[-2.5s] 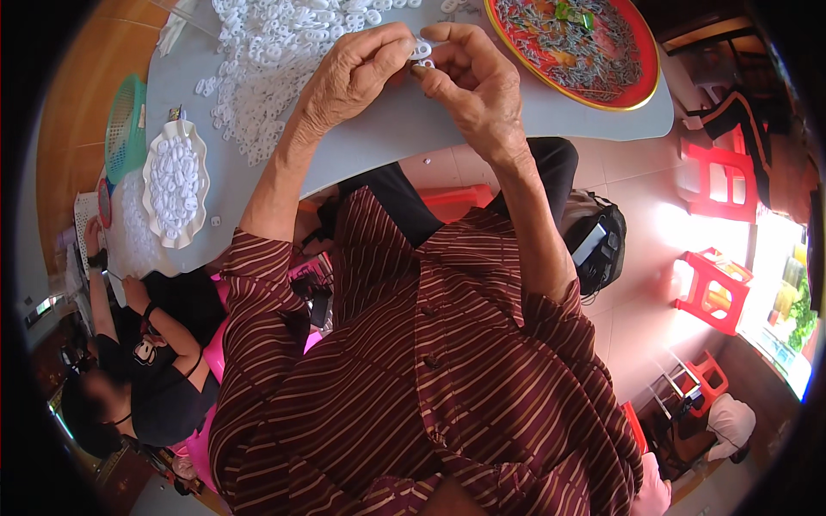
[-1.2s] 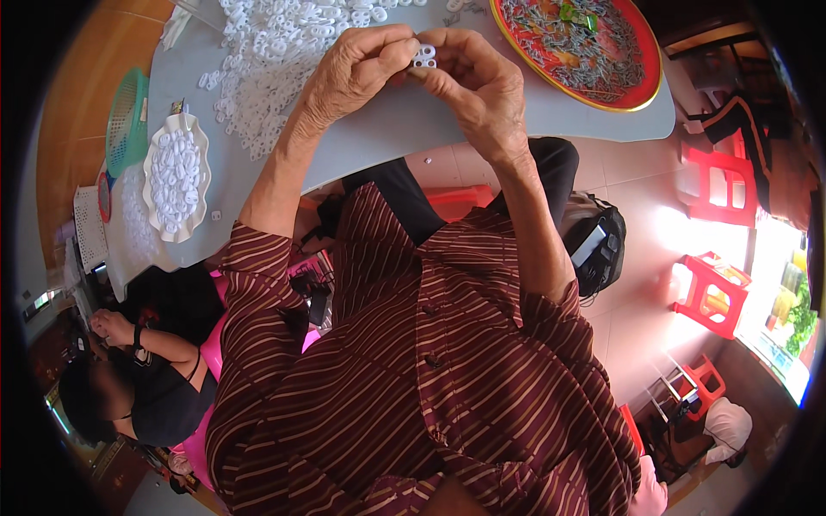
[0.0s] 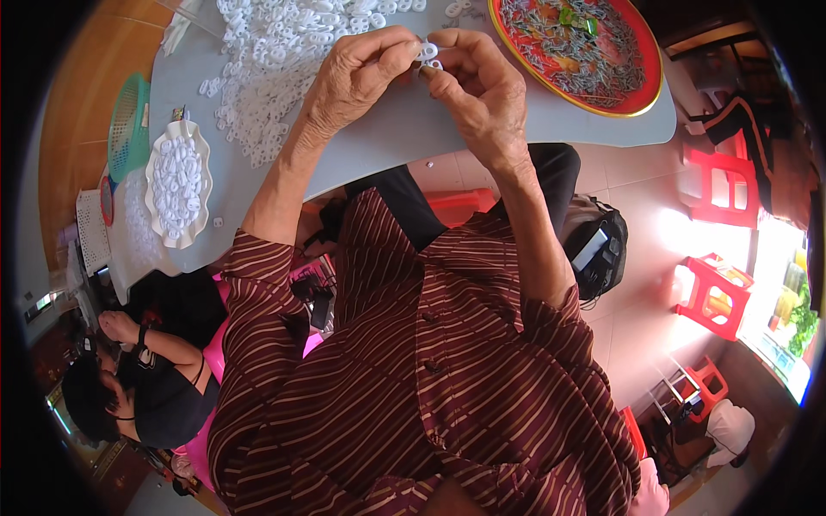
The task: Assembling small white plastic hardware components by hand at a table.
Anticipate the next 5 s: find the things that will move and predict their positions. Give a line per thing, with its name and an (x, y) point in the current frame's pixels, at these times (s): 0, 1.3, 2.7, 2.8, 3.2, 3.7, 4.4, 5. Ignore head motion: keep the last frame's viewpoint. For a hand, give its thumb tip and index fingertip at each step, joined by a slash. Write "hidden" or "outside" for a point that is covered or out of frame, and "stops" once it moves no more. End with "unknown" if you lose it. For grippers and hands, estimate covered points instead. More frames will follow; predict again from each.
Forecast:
white oval plastic shell: (427, 52) (419, 49) (416, 45) (416, 45) (409, 37) (420, 48) stops
left hand: (414, 47)/(412, 55) (406, 41)/(406, 49) (392, 38)/(416, 54) (392, 37)/(416, 55) (393, 31)/(410, 45) (406, 40)/(406, 47) (414, 49)/(407, 56) (411, 45)/(407, 51)

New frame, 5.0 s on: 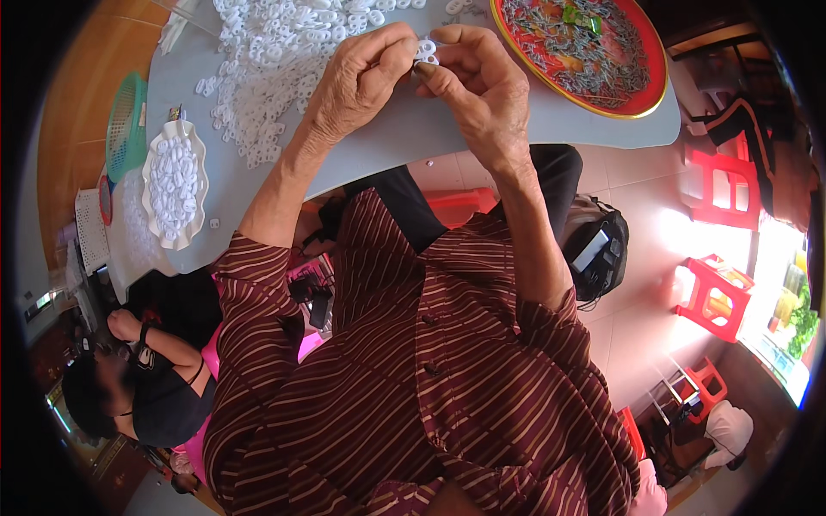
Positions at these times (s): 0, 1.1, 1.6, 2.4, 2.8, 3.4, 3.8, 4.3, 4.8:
white oval plastic shell: (425, 49) (426, 55) (425, 69) (426, 67) (437, 67) hidden hidden hidden hidden
left hand: (410, 43)/(406, 48) (410, 48)/(407, 48) (409, 60)/(415, 50) (409, 58)/(415, 57) (430, 77)/(422, 79) (368, 21)/(387, 42) (354, 20)/(377, 38) (361, 20)/(388, 38) (366, 22)/(395, 41)
right hand: (428, 69)/(440, 40) (414, 79)/(428, 45) (410, 84)/(429, 65) (420, 76)/(428, 64) (447, 72)/(445, 69) outside outside outside/(487, 2) (484, 1)/(490, 2)

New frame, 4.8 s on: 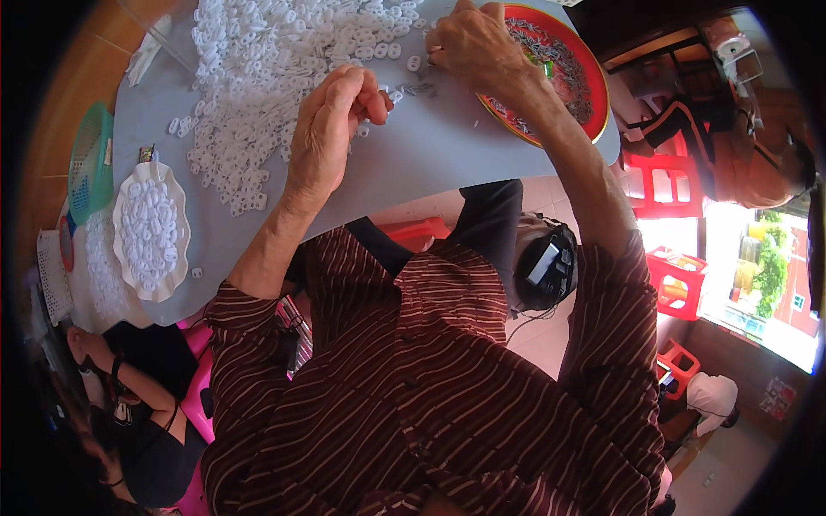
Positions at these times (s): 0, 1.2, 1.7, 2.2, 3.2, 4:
small white plastic plate with holes: hidden hidden (378, 68) (391, 87) (392, 81) (361, 61)
left hand: (352, 71)/(375, 90) (365, 71)/(382, 96) (362, 69)/(384, 91) (382, 84)/(391, 92) (376, 79)/(390, 88) (346, 63)/(360, 68)
right hand: (449, 46)/(453, 46) (426, 48)/(426, 37) (397, 59)/(394, 51) (412, 80)/(408, 67) (404, 85)/(399, 74) (416, 70)/(420, 68)

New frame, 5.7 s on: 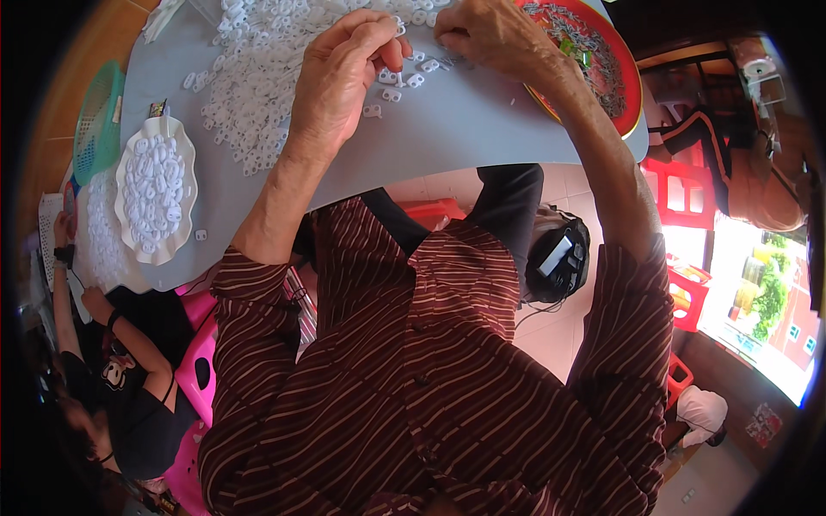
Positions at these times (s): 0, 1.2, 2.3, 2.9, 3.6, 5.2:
small white plastic plate with holes: (398, 25) (454, 77) (457, 82) (459, 77) (458, 71) (462, 77)
left hand: (385, 23)/(399, 32) (445, 80)/(455, 83) (453, 84)/(451, 89) (455, 86)/(454, 91) (453, 79)/(462, 81) (435, 28)/(439, 19)
right hand: (443, 31)/(453, 27) (469, 78)/(466, 63) (471, 82)/(481, 63) (471, 76)/(468, 86) (470, 76)/(465, 76) (468, 82)/(461, 74)

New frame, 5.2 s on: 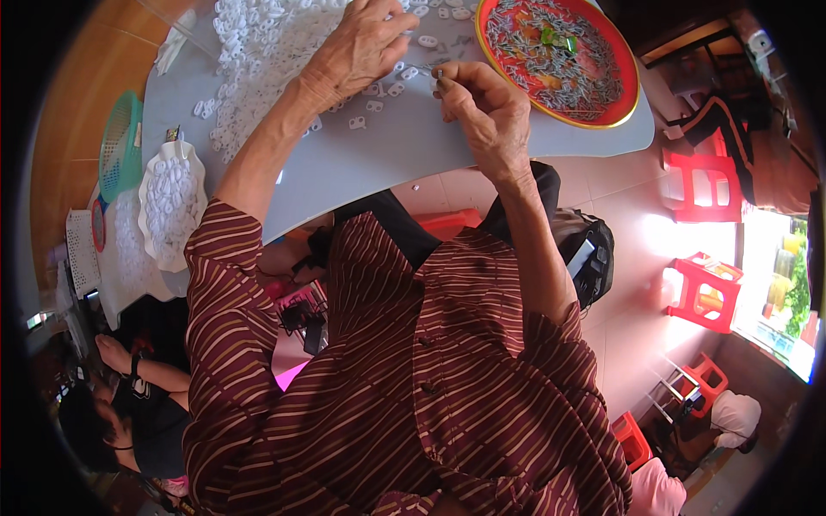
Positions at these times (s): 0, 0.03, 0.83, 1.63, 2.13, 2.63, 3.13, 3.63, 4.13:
white oval plastic shell: hidden hidden (400, 48) (412, 61) (422, 67) (428, 73) (429, 72) (428, 81) (428, 88)
left hand: (410, 39)/(413, 30) (415, 38)/(416, 30) (388, 38)/(404, 37) (395, 55)/(407, 54) (405, 64)/(411, 55) (415, 65)/(417, 57) (418, 66)/(416, 68) (417, 73)/(417, 68) (417, 80)/(418, 77)
right hand: (442, 86)/(437, 80) (444, 86)/(438, 79) (445, 83)/(439, 79) (444, 84)/(442, 72) (431, 92)/(440, 65) (436, 89)/(438, 60) (435, 90)/(438, 62) (421, 99)/(427, 70) (419, 101)/(432, 84)

